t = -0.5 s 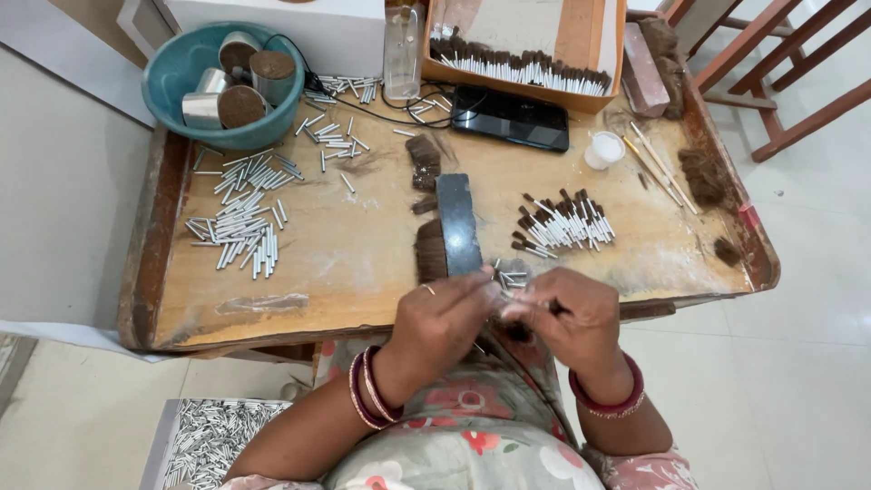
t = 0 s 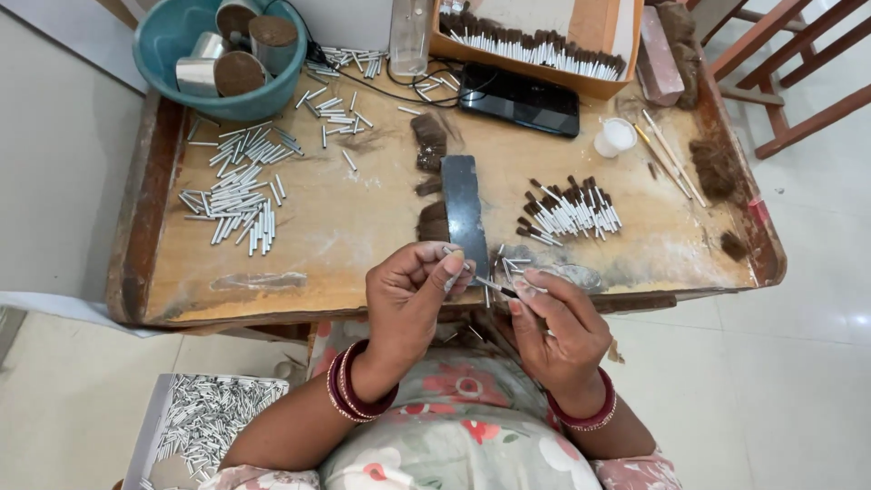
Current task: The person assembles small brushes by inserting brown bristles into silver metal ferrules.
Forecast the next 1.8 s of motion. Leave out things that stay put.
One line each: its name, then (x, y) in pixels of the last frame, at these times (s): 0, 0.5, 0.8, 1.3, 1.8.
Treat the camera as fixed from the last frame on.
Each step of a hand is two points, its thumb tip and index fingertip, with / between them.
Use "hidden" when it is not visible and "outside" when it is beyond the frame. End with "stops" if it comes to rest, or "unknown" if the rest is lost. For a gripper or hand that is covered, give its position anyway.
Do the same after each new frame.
thin black-handled tool with metal tip: (509, 293) (501, 296) (541, 337) (561, 356) (563, 335)
silver ferrule with brown bristles: (467, 274) (456, 269) (494, 306) (495, 314) (509, 300)
left hand: (450, 259)/(455, 255) (465, 276)/(465, 282) (496, 309)/(496, 305) (483, 307)/(490, 312) (511, 320)/(522, 313)
right hand: (515, 298)/(523, 288) (508, 300)/(515, 294) (511, 326)/(519, 305) (513, 337)/(524, 327) (530, 315)/(532, 306)

